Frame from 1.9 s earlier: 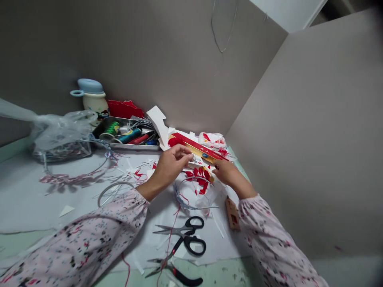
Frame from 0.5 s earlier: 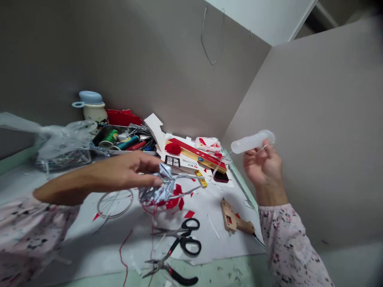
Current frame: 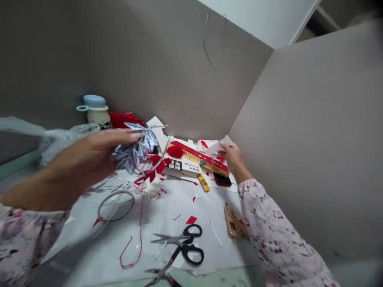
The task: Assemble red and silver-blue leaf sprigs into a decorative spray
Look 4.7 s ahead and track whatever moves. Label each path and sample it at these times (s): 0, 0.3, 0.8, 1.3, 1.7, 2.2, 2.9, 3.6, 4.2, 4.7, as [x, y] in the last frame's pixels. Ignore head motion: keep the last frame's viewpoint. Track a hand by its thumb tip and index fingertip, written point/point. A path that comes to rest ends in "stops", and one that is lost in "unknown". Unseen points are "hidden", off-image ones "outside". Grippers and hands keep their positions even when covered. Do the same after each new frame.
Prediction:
headband with red and silver-blue leaves: [145, 155] [166, 176] [160, 174] [164, 179] [161, 174] [151, 167] [190, 181] [178, 194] [176, 190] [186, 182]
translucent plastic strip: [218, 147] [199, 130] hidden hidden hidden hidden hidden hidden hidden hidden
red thread: [141, 235] [143, 232] [139, 236] [143, 234] [185, 207] [166, 219] stops
left hand: [139, 138]/[151, 135] [158, 161]/[163, 156] [152, 156]/[154, 151] [159, 163]/[164, 160] [151, 159]/[153, 152] [139, 152]/[146, 141] [154, 156]/[156, 165] [165, 190]/[165, 188] [167, 191]/[164, 188] [158, 159]/[172, 169]
right hand: [220, 143]/[224, 143] [200, 127]/[202, 126] [183, 169]/[176, 163] [181, 174]/[179, 181] [222, 164]/[215, 173] [191, 191]/[191, 189] [210, 187]/[205, 190] [200, 187]/[197, 190] [192, 187]/[196, 190] [206, 170]/[204, 179]

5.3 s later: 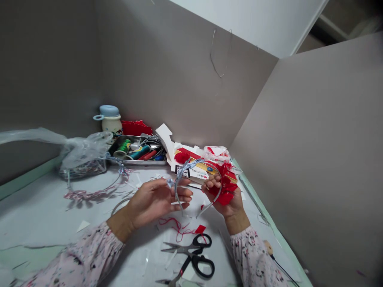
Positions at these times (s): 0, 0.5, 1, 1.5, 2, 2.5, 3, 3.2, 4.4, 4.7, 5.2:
headband with red and silver-blue leaves: [202, 179] [192, 165] [197, 173] [196, 174] [196, 174] [192, 175] [188, 171] [188, 171] [210, 180] [211, 184] [210, 179]
left hand: [174, 180]/[188, 183] [183, 185]/[186, 193] [193, 200]/[196, 200] [191, 190]/[185, 190] [187, 189]/[181, 192] [193, 194]/[193, 192] [188, 188]/[186, 190] [188, 188]/[186, 190] [190, 203]/[200, 206] [191, 207]/[199, 206] [194, 206]/[201, 209]
right hand: [221, 177]/[221, 181] [228, 166]/[222, 171] [203, 178]/[200, 185] [197, 182]/[194, 180] [198, 180]/[196, 180] [196, 181]/[192, 183] [191, 184]/[193, 190] [192, 184]/[193, 189] [228, 170]/[220, 172] [226, 185]/[221, 175] [233, 173]/[216, 171]

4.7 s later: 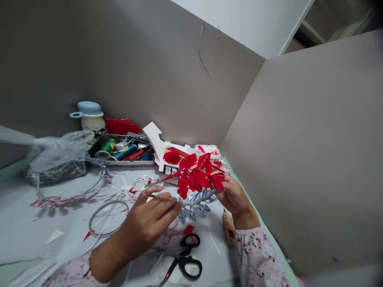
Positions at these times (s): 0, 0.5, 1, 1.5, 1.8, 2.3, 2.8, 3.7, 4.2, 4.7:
headband with red and silver-blue leaves: [196, 185] [195, 180] [187, 190] [182, 191] [174, 192] [170, 187] [168, 187] [169, 187] [171, 188] [175, 195]
left hand: [174, 210]/[183, 209] [178, 209]/[185, 212] [183, 208]/[186, 196] [178, 198]/[174, 197] [182, 207]/[181, 200] [178, 198]/[175, 197] [174, 193]/[174, 192] [177, 200]/[172, 200] [178, 204]/[174, 205] [180, 199]/[179, 193]
right hand: [211, 185]/[206, 175] [218, 173]/[201, 172] [190, 191]/[189, 191] [179, 200]/[180, 198] [176, 204]/[176, 193] [177, 196]/[181, 200] [177, 195]/[181, 199] [179, 194]/[180, 193] [180, 190]/[181, 193] [180, 187]/[182, 192]

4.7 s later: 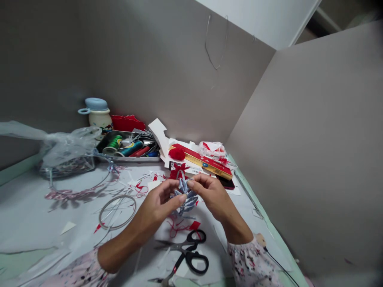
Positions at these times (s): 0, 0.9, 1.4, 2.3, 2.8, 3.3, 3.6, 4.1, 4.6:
headband with red and silver-blue leaves: [183, 190] [186, 189] [185, 184] [188, 186] [191, 191] [185, 194] [185, 194] [181, 198] [179, 198]
left hand: [188, 195]/[186, 189] [189, 200]/[185, 206] [185, 190]/[184, 184] [185, 202]/[188, 206] [192, 208]/[194, 198] [187, 193]/[182, 198] [186, 195]/[181, 200] [189, 195]/[189, 187] [186, 192]/[185, 190]
right hand: [188, 183]/[189, 188] [188, 183]/[188, 187] [181, 190]/[184, 193] [194, 191]/[191, 186] [191, 188]/[192, 187] [186, 203]/[183, 188] [190, 204]/[180, 186] [189, 202]/[181, 186] [188, 202]/[185, 181]

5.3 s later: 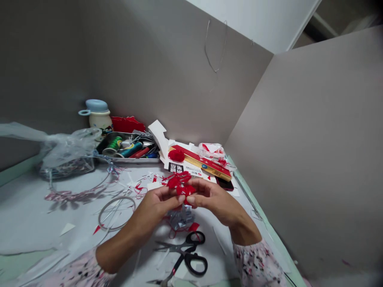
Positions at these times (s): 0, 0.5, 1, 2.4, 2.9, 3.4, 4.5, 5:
headband with red and silver-blue leaves: [181, 197] [195, 193] [188, 219] [182, 187] [180, 189] [179, 190] [186, 189] [185, 189]
left hand: [188, 197]/[189, 193] [194, 212]/[192, 204] [184, 197]/[188, 204] [181, 188]/[181, 190] [179, 188]/[178, 190] [179, 189]/[179, 191] [180, 193]/[178, 192] [184, 199]/[185, 197]
right hand: [186, 200]/[183, 188] [197, 191]/[196, 190] [199, 220]/[190, 214] [186, 188]/[182, 188] [184, 189]/[179, 184] [181, 188]/[178, 186] [187, 181]/[188, 176] [182, 185]/[185, 181]

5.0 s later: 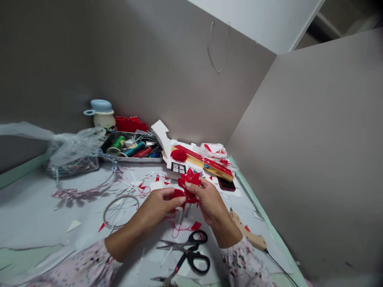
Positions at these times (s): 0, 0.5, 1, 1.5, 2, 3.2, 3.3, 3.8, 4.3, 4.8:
headband with red and silver-blue leaves: [189, 188] [181, 182] [181, 181] [182, 183] [186, 187] [190, 188] [189, 188] [186, 189] [177, 188] [174, 189]
left hand: [188, 198]/[188, 196] [183, 189]/[185, 189] [181, 189]/[181, 190] [184, 192]/[184, 194] [187, 197]/[188, 198] [186, 191]/[184, 195] [185, 190]/[182, 192] [183, 190]/[180, 195] [181, 188]/[183, 187] [178, 184]/[178, 186]
right hand: [186, 184]/[188, 180] [185, 189]/[187, 192] [183, 197]/[187, 204] [191, 190]/[193, 193] [190, 189]/[189, 188] [187, 187]/[188, 186] [185, 189]/[186, 188] [183, 190]/[185, 189] [175, 202]/[175, 196] [182, 194]/[186, 196]

